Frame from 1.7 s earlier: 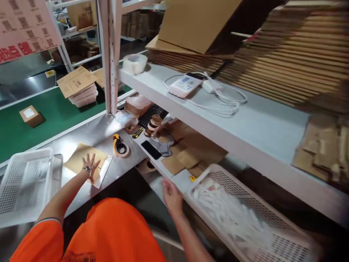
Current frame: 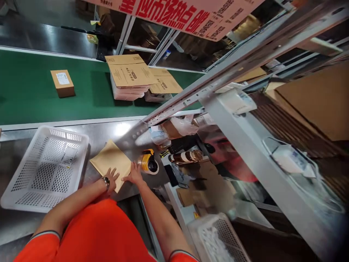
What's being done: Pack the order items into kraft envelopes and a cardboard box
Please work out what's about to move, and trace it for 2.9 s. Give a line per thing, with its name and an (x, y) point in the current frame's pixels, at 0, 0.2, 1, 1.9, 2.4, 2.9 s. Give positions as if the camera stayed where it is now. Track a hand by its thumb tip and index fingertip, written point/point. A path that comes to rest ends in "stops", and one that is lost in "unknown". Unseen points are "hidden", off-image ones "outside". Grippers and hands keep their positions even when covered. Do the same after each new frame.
kraft padded envelope: (111, 164) (112, 165) (109, 168) (110, 172) stops
white shipping label: (68, 158) (68, 158) (67, 157) (164, 207) (175, 204) (178, 209)
right hand: (121, 179)/(130, 162) (122, 179)/(131, 162) (125, 180)/(130, 174) (165, 209)/(163, 209) (187, 216)/(174, 210) (189, 222)/(176, 217)

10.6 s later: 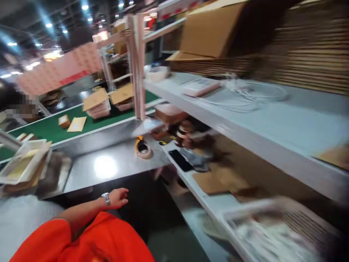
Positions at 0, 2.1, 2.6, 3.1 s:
white plastic basket: (23, 161) (80, 141) (103, 146) (98, 146)
kraft padded envelope with black tear strip: (23, 164) (77, 140) (103, 145) (99, 147)
left hand: (127, 202)/(130, 192) (79, 165)/(80, 168) (95, 167)/(96, 167) (88, 167)/(92, 167)

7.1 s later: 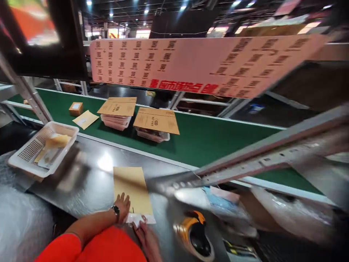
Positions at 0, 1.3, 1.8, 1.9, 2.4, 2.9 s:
tan packet printed 'beauty': (56, 142) (56, 142) (66, 142) (69, 142) (84, 141) (114, 203)

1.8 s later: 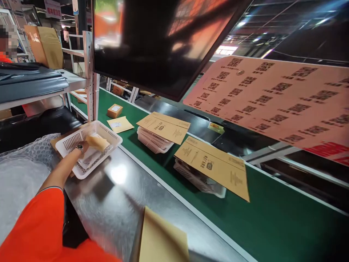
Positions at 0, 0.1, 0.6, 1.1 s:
tan packet printed 'beauty': (109, 151) (112, 153) (137, 166) outside

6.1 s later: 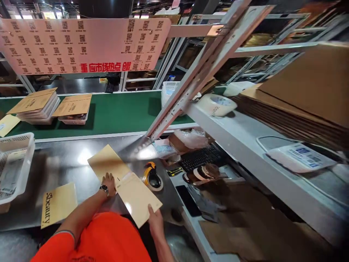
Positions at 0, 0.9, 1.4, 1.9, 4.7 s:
kraft padded envelope with black tear strip: (109, 167) (110, 168) (112, 173) (111, 175) (95, 165)
left hand: (116, 189)/(117, 180) (112, 185)/(114, 183) (115, 190)/(113, 182) (47, 221)/(45, 223) unknown

